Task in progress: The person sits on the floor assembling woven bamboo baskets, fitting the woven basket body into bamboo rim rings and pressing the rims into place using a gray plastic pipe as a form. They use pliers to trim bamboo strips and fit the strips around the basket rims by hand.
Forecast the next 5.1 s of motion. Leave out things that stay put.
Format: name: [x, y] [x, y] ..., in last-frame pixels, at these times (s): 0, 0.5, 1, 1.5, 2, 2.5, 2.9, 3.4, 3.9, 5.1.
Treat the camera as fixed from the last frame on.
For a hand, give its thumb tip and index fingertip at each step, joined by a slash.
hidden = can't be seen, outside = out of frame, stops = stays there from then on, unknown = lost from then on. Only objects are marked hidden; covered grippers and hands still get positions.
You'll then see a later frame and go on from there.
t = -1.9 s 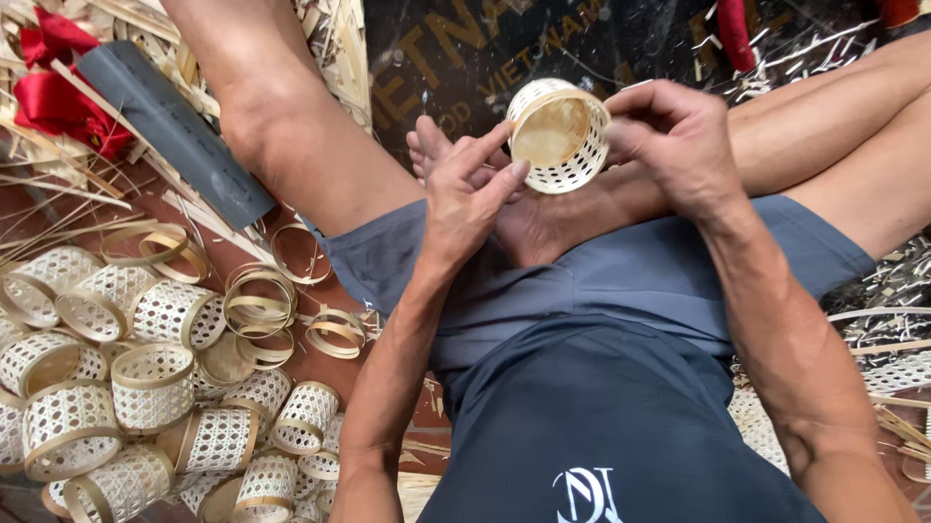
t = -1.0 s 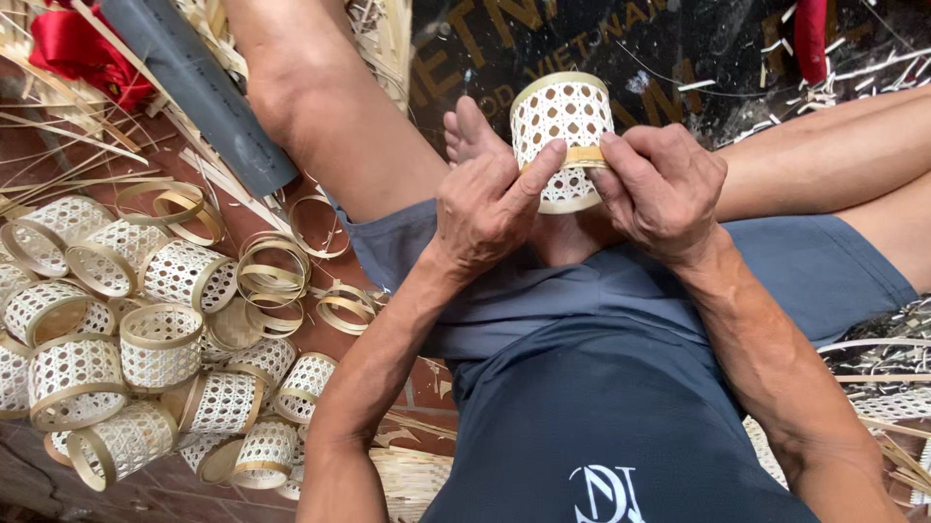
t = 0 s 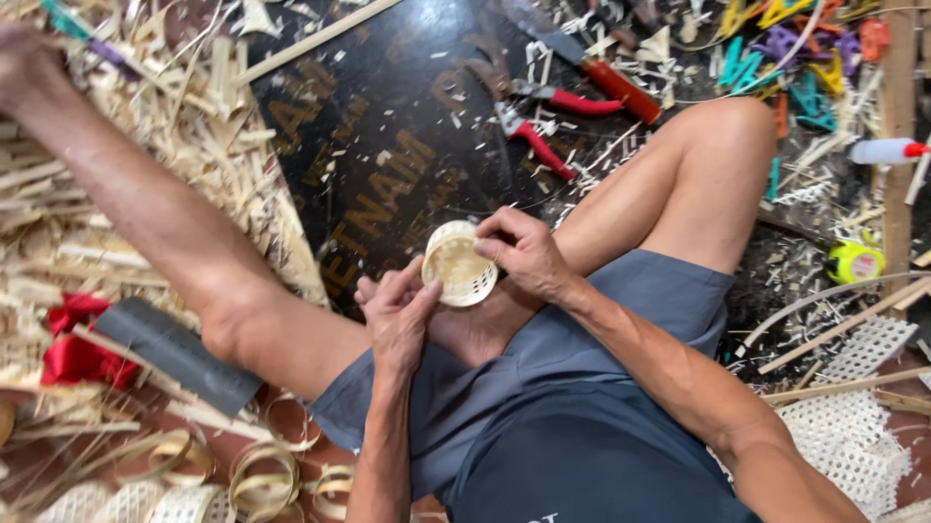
woven bamboo basket with rim: [460, 264] [467, 256] [460, 246] [462, 256] [466, 255] [462, 248] [480, 254] [486, 253] [483, 255] [470, 244]
left hand: [442, 287]/[427, 258] [455, 300]/[443, 283] [451, 256]/[446, 257] [453, 261]/[449, 261] [459, 253]/[452, 253] [435, 255]/[417, 241] [458, 231]/[457, 228] [456, 233]/[456, 233] [452, 239]/[447, 240] [447, 269]/[433, 253]
right hand: [480, 246]/[482, 239] [501, 284]/[513, 256] [473, 242]/[479, 242] [458, 249]/[477, 247] [463, 247]/[476, 244] [479, 230]/[485, 216] [489, 212]/[487, 213] [475, 218]/[482, 211] [493, 232]/[505, 219] [499, 262]/[507, 254]

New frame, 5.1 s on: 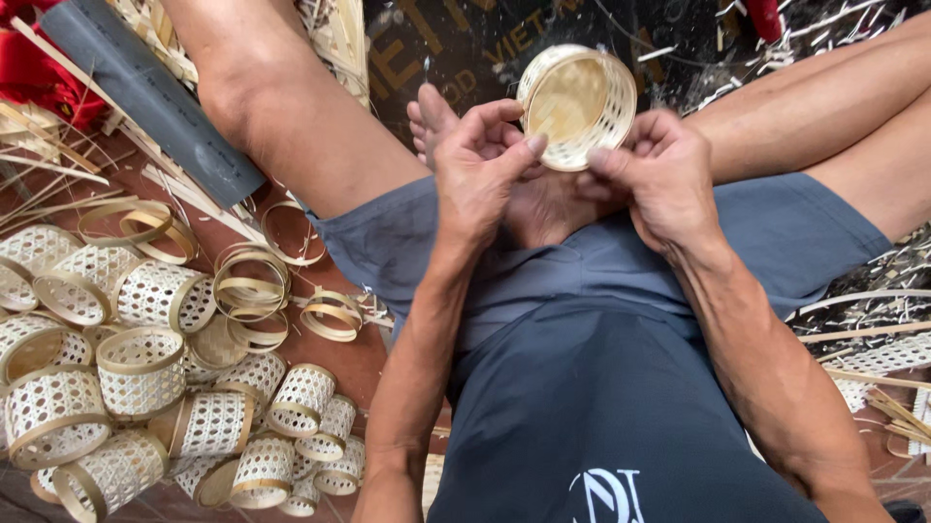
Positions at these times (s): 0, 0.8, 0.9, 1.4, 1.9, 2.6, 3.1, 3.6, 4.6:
woven bamboo basket with rim: [576, 108] [562, 128] [561, 125] [551, 125] [577, 110] [586, 115] [584, 120] [583, 120] [596, 120]
thin bamboo strip: hidden hidden outside outside outside [625, 56] [617, 59] [572, 72] [767, 309]
left hand: [536, 132]/[523, 103] [529, 106]/[536, 82] [525, 105]/[528, 85] [509, 117]/[503, 100] [528, 118]/[527, 99] [554, 93]/[560, 70] [569, 81]/[565, 67] [545, 107]/[542, 101] [559, 123]/[553, 124]
right hand: [603, 146]/[615, 137] [598, 113]/[592, 88] [603, 107]/[594, 84] outside unknown

